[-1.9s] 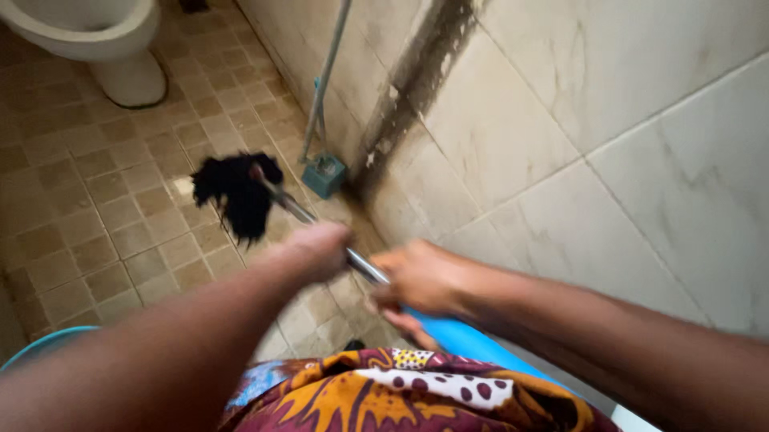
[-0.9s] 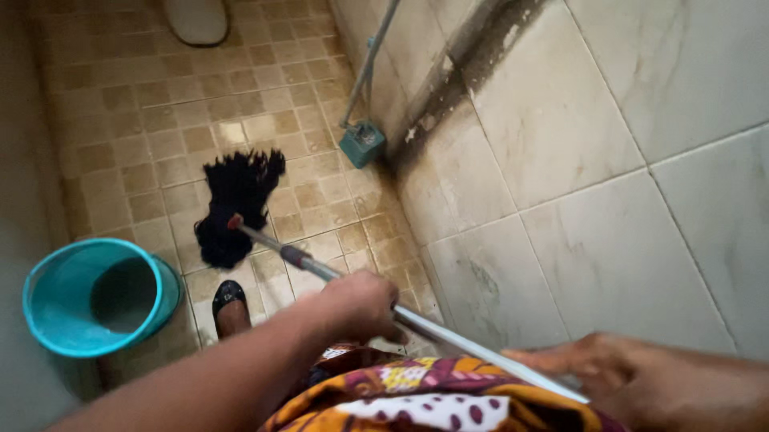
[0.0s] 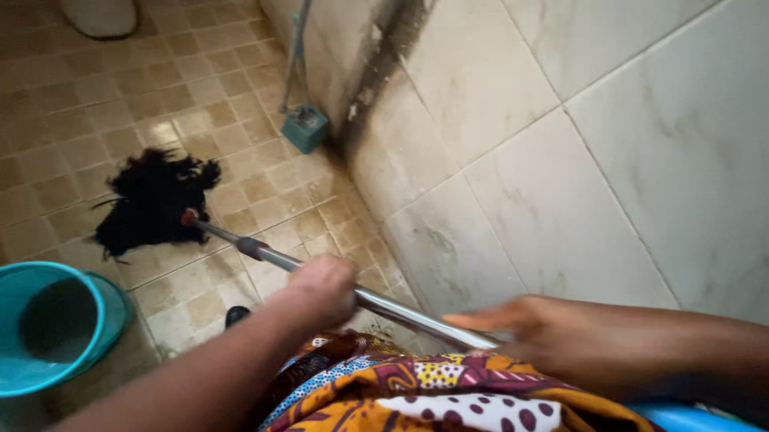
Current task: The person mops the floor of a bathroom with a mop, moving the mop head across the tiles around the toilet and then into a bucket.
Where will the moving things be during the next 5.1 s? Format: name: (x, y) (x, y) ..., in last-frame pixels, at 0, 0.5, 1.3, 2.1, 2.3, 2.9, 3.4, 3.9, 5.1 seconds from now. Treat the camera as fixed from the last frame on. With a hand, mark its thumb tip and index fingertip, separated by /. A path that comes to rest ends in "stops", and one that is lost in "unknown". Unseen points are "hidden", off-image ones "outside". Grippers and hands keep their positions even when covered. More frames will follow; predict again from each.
string mop with metal pole and blue handle: (274, 257) (322, 268) (386, 267) (262, 322) (229, 318) (445, 264) (423, 290) (213, 312) (390, 276)
left hand: (347, 295)/(343, 292) (391, 316)/(391, 316) (464, 326)/(444, 312) (370, 329)/(347, 321) (330, 325)/(312, 321) (492, 317)/(479, 306) (502, 340)/(481, 320) (309, 333)/(288, 324) (466, 311)/(463, 302)
right hand: (475, 370)/(430, 336) (527, 403)/(485, 386) (572, 367)/(542, 338) (474, 405)/(413, 352) (394, 373)/(368, 343) (608, 376)/(575, 343) (661, 409)/(586, 349) (379, 385)/(326, 356) (618, 383)/(565, 345)

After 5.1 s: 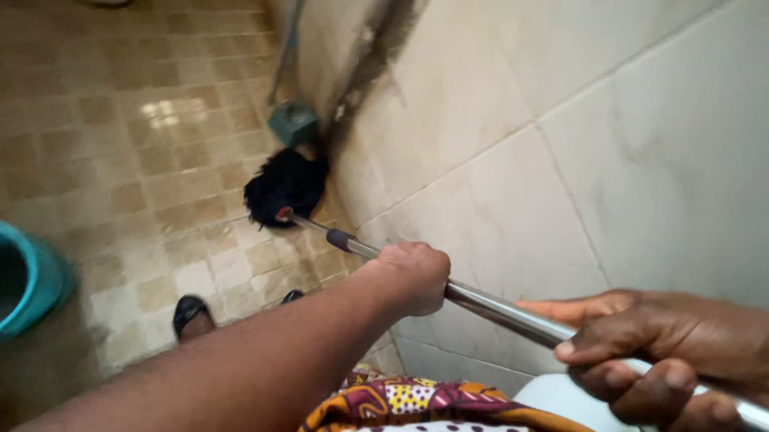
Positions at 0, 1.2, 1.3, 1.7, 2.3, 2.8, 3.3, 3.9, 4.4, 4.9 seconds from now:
string mop with metal pole and blue handle: (356, 247) outside outside outside outside outside outside outside outside outside
left hand: (432, 290)/(431, 283) (61, 259)/(45, 249) (51, 263)/(36, 254) (6, 242)/(19, 233) outside outside (54, 255)/(42, 248) (64, 226)/(1, 183) outside outside
right hand: (577, 345)/(529, 318) (20, 286)/(16, 268) (16, 287)/(8, 267) outside outside outside (90, 248)/(138, 244) outside outside outside

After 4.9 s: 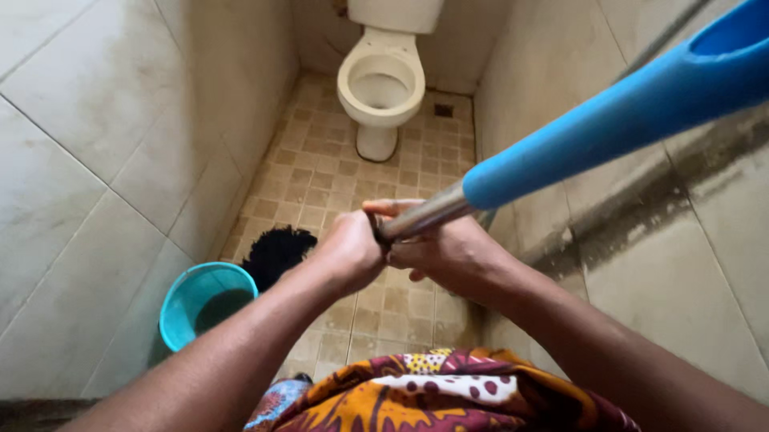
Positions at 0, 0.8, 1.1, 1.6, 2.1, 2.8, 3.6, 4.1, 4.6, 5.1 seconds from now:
string mop with metal pole and blue handle: (387, 230) (345, 226) (331, 198) (259, 118) (309, 111) (278, 24) outside (127, 27) (123, 181) (169, 242)
left hand: (395, 248)/(387, 240) (348, 261)/(326, 188) (333, 246)/(306, 191) (290, 130)/(282, 142) outside (327, 117)/(320, 124) (194, 14)/(166, 12) (170, 148)/(142, 138) (183, 255)/(172, 248) (216, 275)/(210, 288)
right hand: (382, 254)/(363, 210) (350, 226)/(354, 212) (319, 170)/(337, 182) (305, 134)/(308, 120) (295, 148)/(298, 135) outside outside outside (17, 107)/(36, 97) (103, 209)/(113, 204)

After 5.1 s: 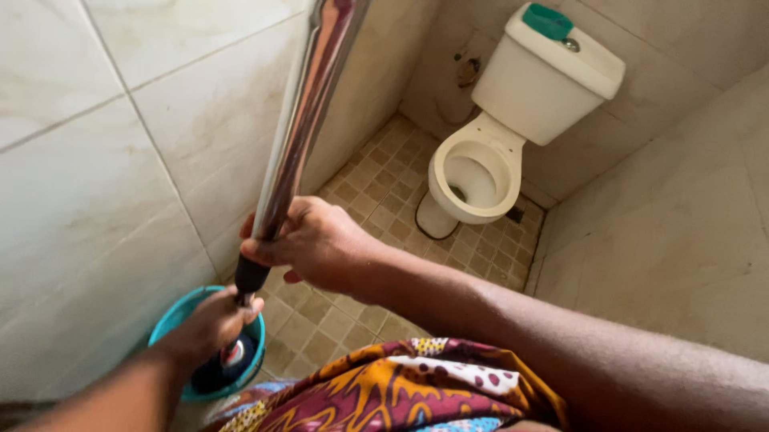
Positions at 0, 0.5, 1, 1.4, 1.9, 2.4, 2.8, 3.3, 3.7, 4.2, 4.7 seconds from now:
string mop with metal pole and blue handle: (252, 270) (255, 284) (292, 197) (309, 123) (319, 134) (305, 142) (307, 134) (306, 135) (308, 133) (311, 140) (315, 146)
left hand: (263, 304)/(251, 313) (262, 313)/(251, 320) (289, 257)/(284, 264) (301, 192)/(300, 196) (313, 207)/(284, 211) (303, 211)/(279, 217) (306, 208)/(283, 211) (304, 208)/(283, 212) (305, 209)/(283, 214) (308, 215)/(286, 219) (309, 221)/(284, 224)
right hand: (245, 249)/(247, 240) (247, 269)/(251, 263) (297, 123)/(300, 146) outside/(357, 12) outside/(354, 45) (321, 123)/(324, 117) (299, 166)/(308, 147) (297, 170)/(308, 148) (298, 166)/(309, 142) (302, 155)/(319, 129) (303, 156)/(313, 137)

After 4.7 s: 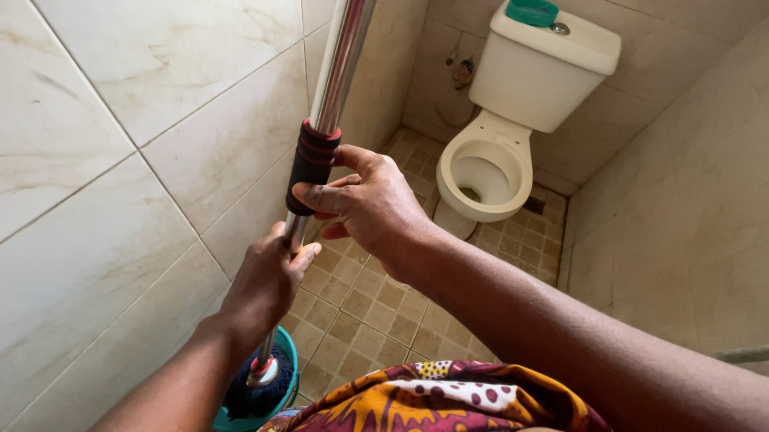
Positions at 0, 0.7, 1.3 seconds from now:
string mop with metal pole and blue handle: (310, 175) (307, 182) (295, 206)
left hand: (316, 246)/(295, 251) (315, 251)/(295, 256) (312, 263)/(298, 282)
right hand: (295, 188)/(304, 168) (295, 191)/(307, 170) (269, 210)/(291, 184)

